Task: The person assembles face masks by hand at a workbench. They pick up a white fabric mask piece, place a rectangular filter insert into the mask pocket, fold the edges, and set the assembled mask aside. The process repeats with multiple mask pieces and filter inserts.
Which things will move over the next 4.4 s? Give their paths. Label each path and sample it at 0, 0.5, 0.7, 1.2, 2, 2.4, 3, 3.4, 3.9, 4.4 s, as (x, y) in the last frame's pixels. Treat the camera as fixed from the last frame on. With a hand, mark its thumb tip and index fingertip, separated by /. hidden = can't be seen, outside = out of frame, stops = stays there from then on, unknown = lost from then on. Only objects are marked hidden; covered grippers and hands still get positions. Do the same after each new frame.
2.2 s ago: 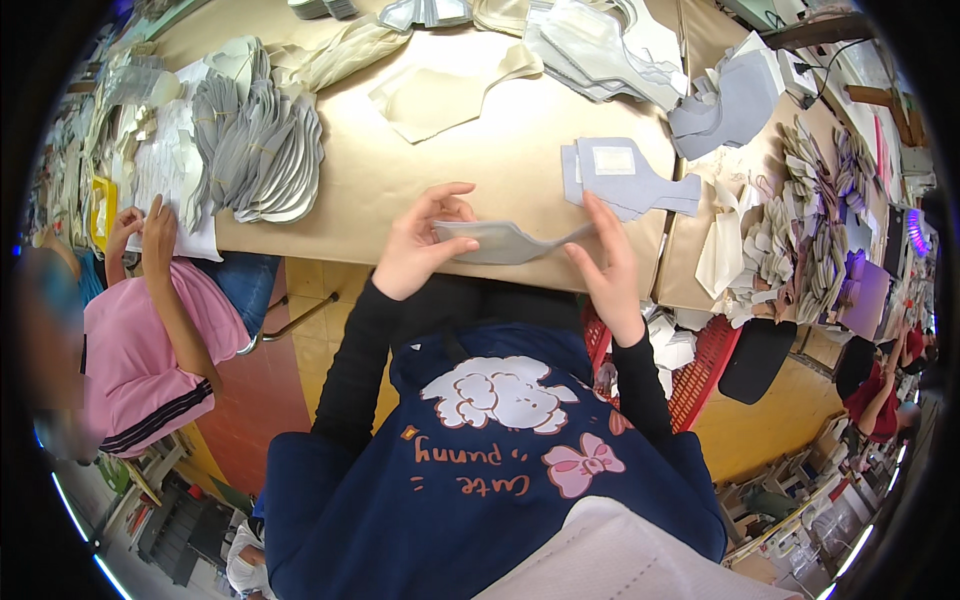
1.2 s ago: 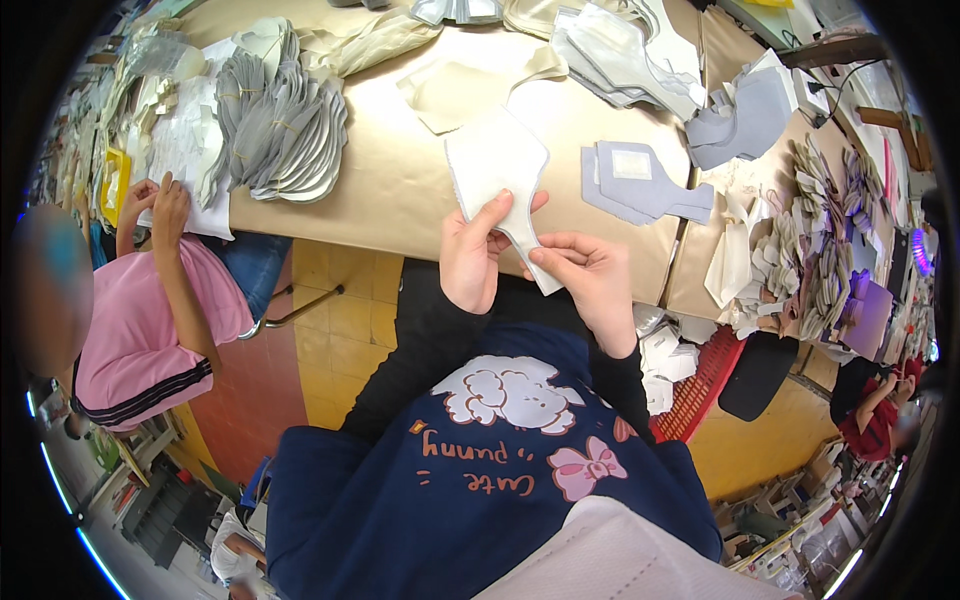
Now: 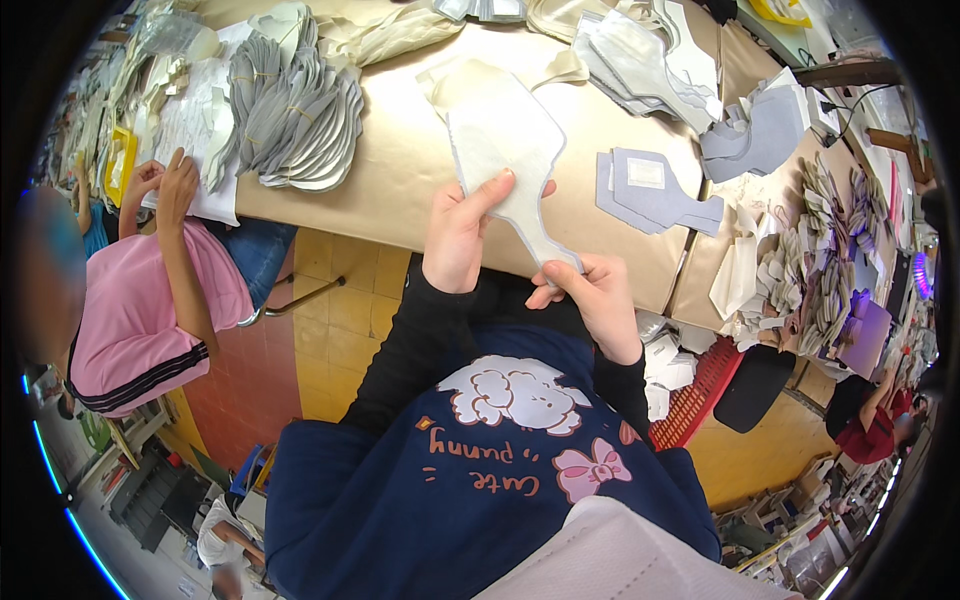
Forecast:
white-lined grey fabric piece: (507, 153) (491, 161) (482, 164) (518, 182) (626, 64) stops
grey fabric piece with rectangular patch: (653, 186) (653, 186) (653, 186) (653, 186) (653, 186) (645, 184) (651, 228) (550, 198) stops
thin white fabric piece: (462, 78) (462, 78) (462, 78) (462, 78) (462, 78) (462, 78) (476, 92) (474, 90) (465, 78) (448, 94)
left hand: (501, 170)/(524, 161) (528, 205)/(533, 183) (528, 211)/(530, 194) (553, 243)/(554, 227) (494, 225)/(501, 202) (467, 145)/(468, 121) (431, 96)/(432, 86) (430, 99)/(431, 88) stops
right hand: (545, 266)/(533, 281) (581, 237)/(576, 217) (579, 234)/(577, 220) (565, 224)/(569, 226) (676, 150)/(687, 134) (650, 190)/(674, 163) (677, 234)/(681, 223) (485, 132)/(480, 119) (453, 109)/(454, 105) (476, 96)/(469, 101)

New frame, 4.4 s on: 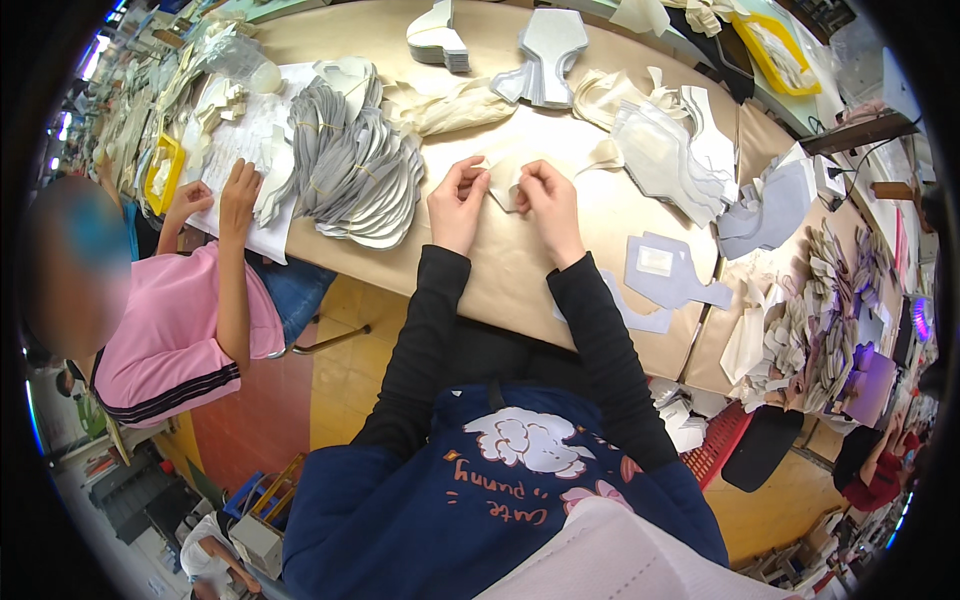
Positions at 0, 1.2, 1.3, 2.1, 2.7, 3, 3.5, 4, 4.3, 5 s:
grey fabric piece with rectangular patch: (615, 300) (615, 300) (615, 300) (615, 300) (615, 300) (615, 300) (584, 272) (586, 302) (587, 302) (608, 310)
thin white fabric piece: (510, 180) (589, 313) (586, 326) (583, 303) (581, 298) (581, 298) (582, 295) (588, 299) (594, 299) (618, 307)
left hand: (486, 177)/(485, 162) (565, 305)/(579, 283) (560, 301)/(581, 287) (541, 296)/(540, 252) (542, 292)/(543, 255) (543, 296)/(550, 280) (551, 299)/(555, 276) (549, 298)/(555, 276) (546, 298)/(554, 275) (601, 330)/(616, 294)
right hand: (523, 175)/(517, 179) (606, 318)/(610, 301) (587, 337)/(587, 314) (590, 304)/(588, 289) (593, 302)/(590, 286) (591, 302)/(589, 286) (591, 302)/(589, 286) (619, 318)/(614, 309) (621, 318)/(618, 311) (647, 323)/(651, 298)

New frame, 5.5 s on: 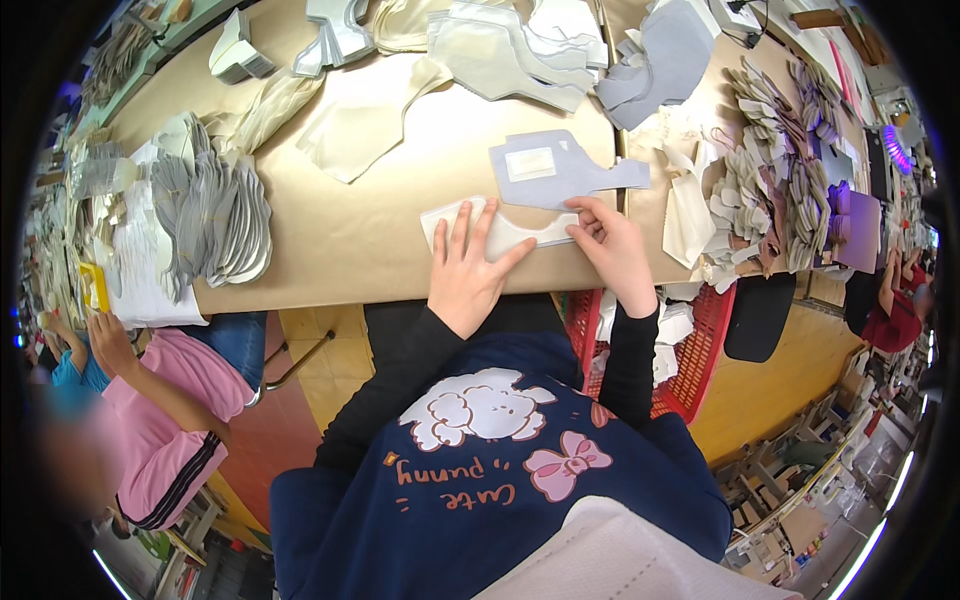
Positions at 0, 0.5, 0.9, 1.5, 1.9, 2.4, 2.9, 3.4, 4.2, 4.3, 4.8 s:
grey fabric piece with rectangular patch: (502, 232) (466, 232) (464, 231) (462, 230) (458, 232) (462, 233) (456, 236) (457, 237) (458, 283) (474, 269) (445, 74)
thin white fabric piece: (495, 232) (461, 231) (461, 230) (458, 229) (454, 232) (457, 233) (450, 237) (452, 238) (454, 283) (470, 269) (441, 74)
left hand: (498, 263)/(530, 238) (538, 251)/(550, 218) (550, 241)/(555, 211) (546, 242)/(555, 210) (545, 245)/(554, 213) (541, 254)/(555, 216) (534, 265)/(541, 226) (539, 265)/(543, 219) (360, 191)/(349, 165) (364, 187)/(349, 159) (360, 186)/(332, 154)
right hand: (572, 231)/(568, 205) (588, 236)/(592, 207) (565, 259)/(575, 221) (562, 258)/(571, 221) (561, 264)/(566, 228) (547, 261)/(563, 212) (554, 258)/(560, 214) (542, 259)/(548, 216) (522, 287)/(509, 286) (547, 257)/(537, 258) (542, 171)/(538, 127)

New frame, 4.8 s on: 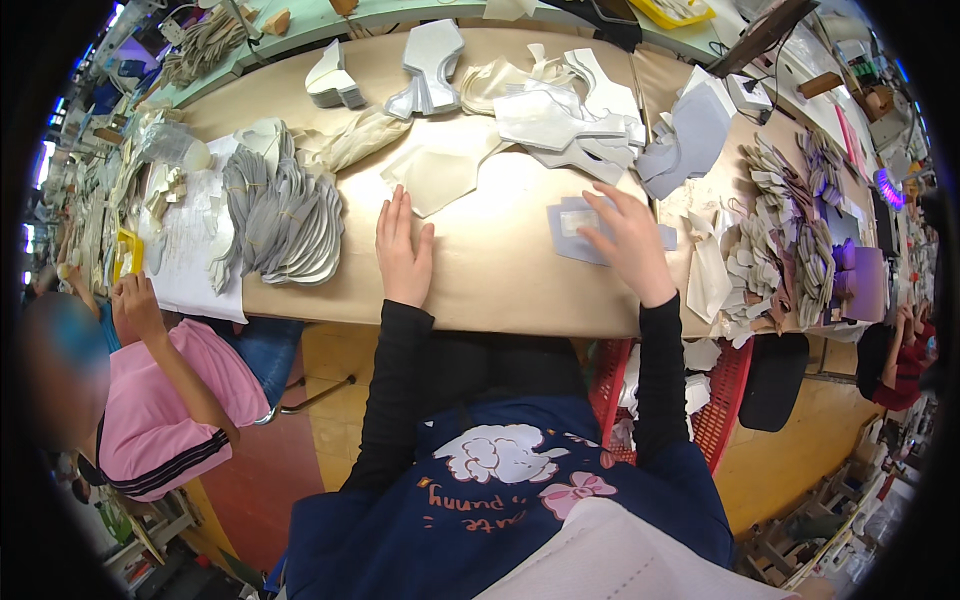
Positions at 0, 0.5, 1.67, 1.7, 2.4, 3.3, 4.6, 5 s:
grey fabric piece with rectangular patch: (585, 229) (601, 228) (512, 296) (512, 296) (512, 296) (512, 296) (513, 263) (513, 264)
thin white fabric piece: (435, 174) (435, 198) (488, 205) (507, 208) (536, 327) (521, 300) stops
left hand: (427, 226)/(407, 192) (395, 229)/(397, 216) (434, 228)/(430, 214) (436, 229)/(430, 214) (535, 337)/(544, 313) (482, 304)/(479, 281) (483, 301)/(479, 282) (490, 298)/(491, 282)
right hand: (586, 232)/(587, 194) (600, 244)/(607, 228) (512, 202)/(493, 194) (540, 205)/(517, 190) (556, 337)/(564, 317) (541, 301)/(534, 286) stops

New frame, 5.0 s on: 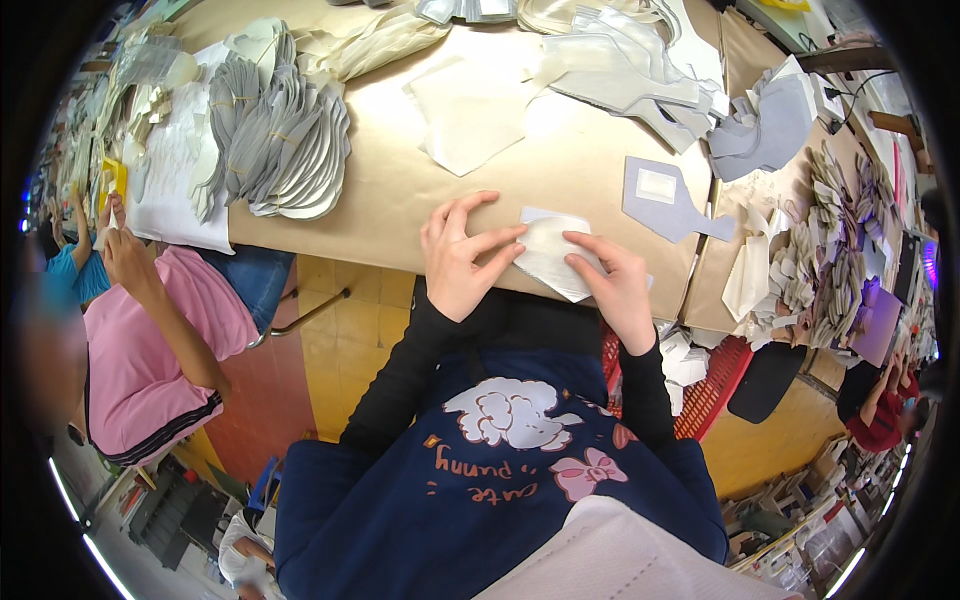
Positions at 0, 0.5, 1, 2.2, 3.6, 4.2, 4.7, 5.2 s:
grey fabric piece with rectangular patch: (552, 216) (555, 247) (557, 252) (572, 263) (535, 237) (569, 249) (680, 148) (647, 72)
thin white fabric piece: (552, 255) (551, 250) (554, 253) (563, 260) (529, 235) (565, 246) (680, 144) (645, 70)
thin white fabric piece: (473, 127) (473, 127) (473, 127) (473, 127) (473, 127) (473, 127) (473, 127) (462, 109)
left hand: (517, 248)/(521, 230) (516, 247)/(522, 222) (511, 246)/(518, 220) (572, 289)/(579, 232) (584, 307)/(606, 250) (575, 264)/(575, 205) (418, 138)/(407, 120) (429, 145)/(426, 142)
right hand: (570, 257)/(567, 234) (569, 257)/(567, 232) (600, 276)/(596, 267) (634, 285)/(638, 258) (588, 315)/(625, 269) (555, 305)/(564, 266) (700, 224)/(698, 203) (446, 125)/(471, 145)

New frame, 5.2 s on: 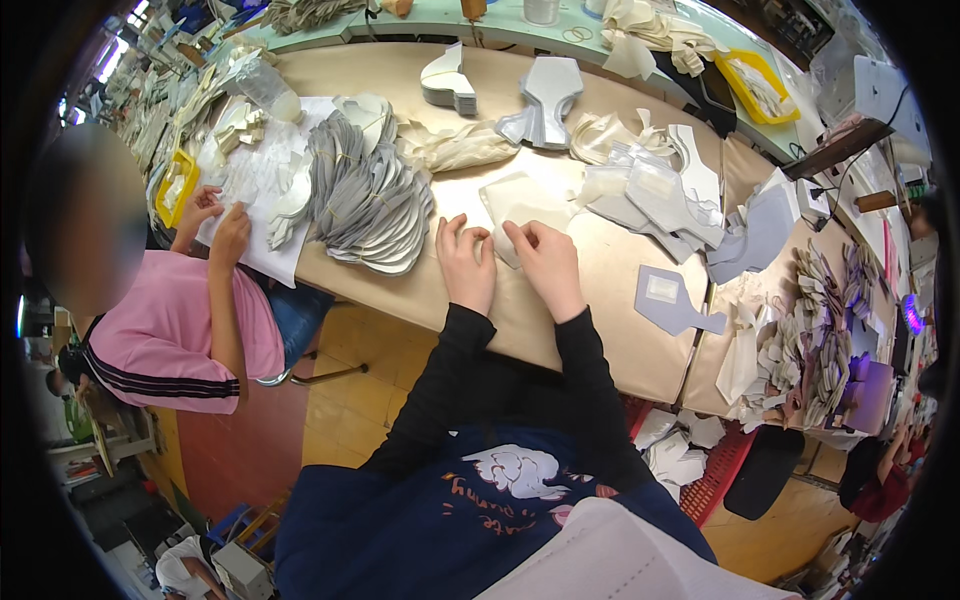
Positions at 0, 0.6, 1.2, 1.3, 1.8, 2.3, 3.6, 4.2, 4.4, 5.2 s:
thin white fabric piece: (521, 214) (524, 215) (525, 216) (526, 216) (536, 214) (626, 263) (636, 316) (652, 353) (619, 349) (694, 406)
thin white fabric piece: hidden hidden hidden hidden (514, 211) (587, 254) (562, 276) (588, 318) (573, 317) (576, 330)
left hand: (486, 241)/(483, 238) (498, 240)/(495, 239) (498, 241)/(499, 239) (499, 242)/(499, 239) (484, 212)/(491, 204) (512, 215)/(511, 208) (568, 282)/(565, 241) (587, 323)/(580, 295) (553, 315)/(564, 296) (588, 331)/(596, 287)
right hand: (506, 226)/(520, 246) (513, 228)/(513, 240) (514, 230)/(513, 240) (513, 230)/(513, 241) (562, 216)/(553, 222) (653, 271)/(641, 274) (674, 336)/(659, 312) (692, 368)/(679, 361) (634, 365)/(641, 348) (710, 409)/(726, 377)

